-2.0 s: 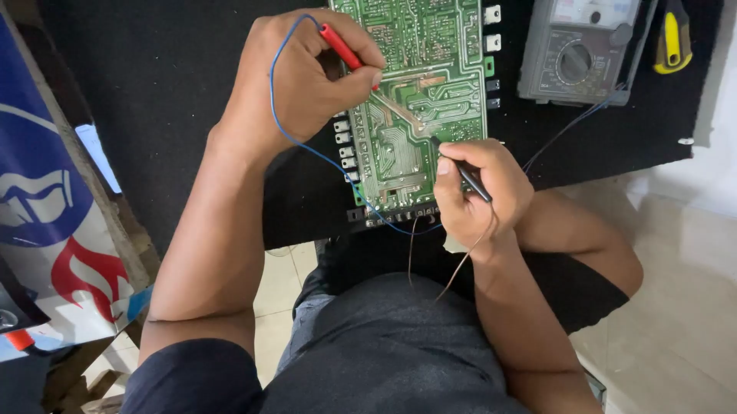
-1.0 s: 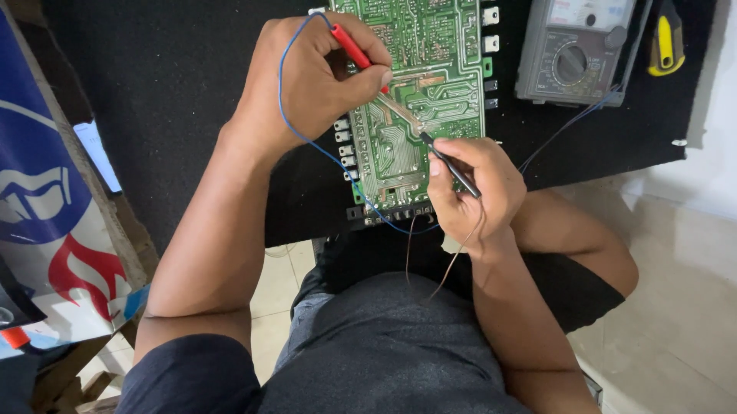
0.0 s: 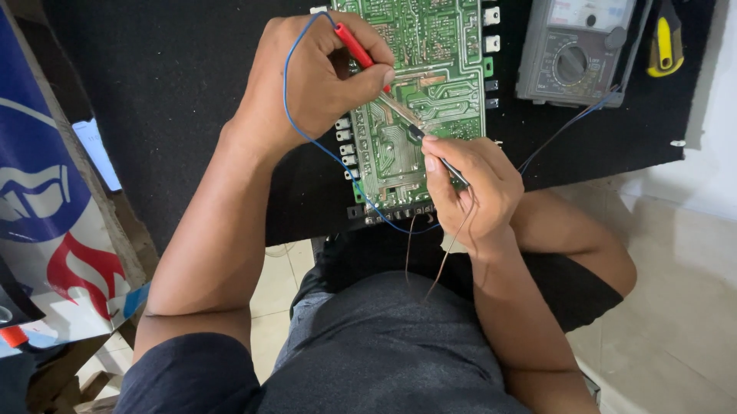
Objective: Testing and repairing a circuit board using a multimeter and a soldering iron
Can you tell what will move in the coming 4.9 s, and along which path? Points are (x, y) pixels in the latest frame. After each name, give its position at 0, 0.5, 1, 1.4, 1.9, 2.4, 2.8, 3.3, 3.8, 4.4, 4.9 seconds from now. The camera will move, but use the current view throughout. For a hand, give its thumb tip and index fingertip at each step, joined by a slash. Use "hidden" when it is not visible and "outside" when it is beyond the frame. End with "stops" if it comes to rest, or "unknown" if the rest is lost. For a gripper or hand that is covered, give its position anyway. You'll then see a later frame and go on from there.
red multimeter probe: (360, 55) (360, 56) (363, 58) (364, 57) (370, 59) (369, 42) (375, 45) (376, 47) (376, 46) (375, 45) (370, 40)
left hand: (382, 77)/(382, 62) (381, 76)/(382, 64) (384, 78)/(382, 66) (382, 79)/(382, 65) (393, 76)/(389, 70) (392, 55)/(389, 47) (402, 58)/(394, 50) (402, 57)/(393, 51) (402, 58)/(395, 49) (402, 57)/(397, 49) (399, 47)/(389, 38)

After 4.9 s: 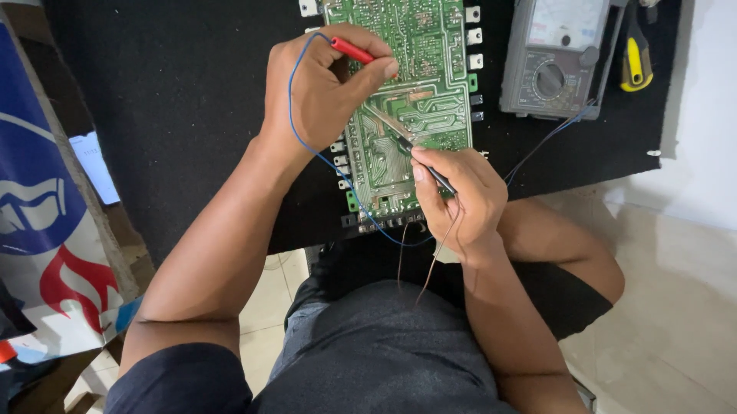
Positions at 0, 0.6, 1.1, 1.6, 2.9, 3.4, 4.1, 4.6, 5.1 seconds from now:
black multimeter probe: (428, 167) (428, 166) (440, 139) (434, 143) (431, 144) (431, 143) (433, 143) stops
right hand: (416, 169)/(417, 151) (416, 169)/(417, 151) (433, 156)/(438, 128) (425, 155)/(427, 130) (424, 156)/(424, 131) (422, 156)/(423, 131) (425, 155)/(428, 130) stops

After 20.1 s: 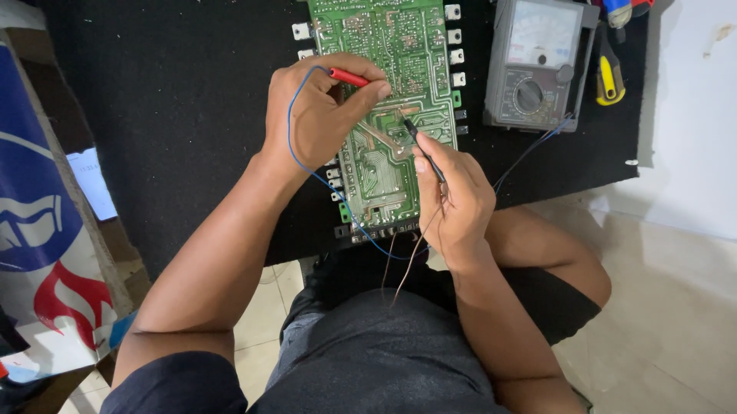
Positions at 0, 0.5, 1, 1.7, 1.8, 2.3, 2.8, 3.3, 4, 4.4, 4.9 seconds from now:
red multimeter probe: (359, 83) (363, 80) (366, 60) outside (345, 1) (342, 13) (368, 51) (362, 52) stops
black multimeter probe: (425, 151) (427, 150) (435, 137) (432, 117) (453, 126) (439, 136) (426, 133) (421, 133) stops
left hand: (383, 85)/(375, 77) (386, 86)/(379, 75) (386, 74)/(380, 70) (371, 17)/(366, 7) (392, 21)/(384, 11) (373, 17)/outside (390, 57)/(391, 42) (380, 64)/(372, 59) (378, 63)/(368, 69) (379, 64)/(370, 64) (380, 66)/(364, 70)
right hand: (419, 160)/(422, 137) (417, 161)/(421, 135) (422, 146)/(427, 114) (417, 122)/(431, 86) (433, 118)/(439, 87) (427, 136)/(428, 109) (417, 139)/(417, 111) stops

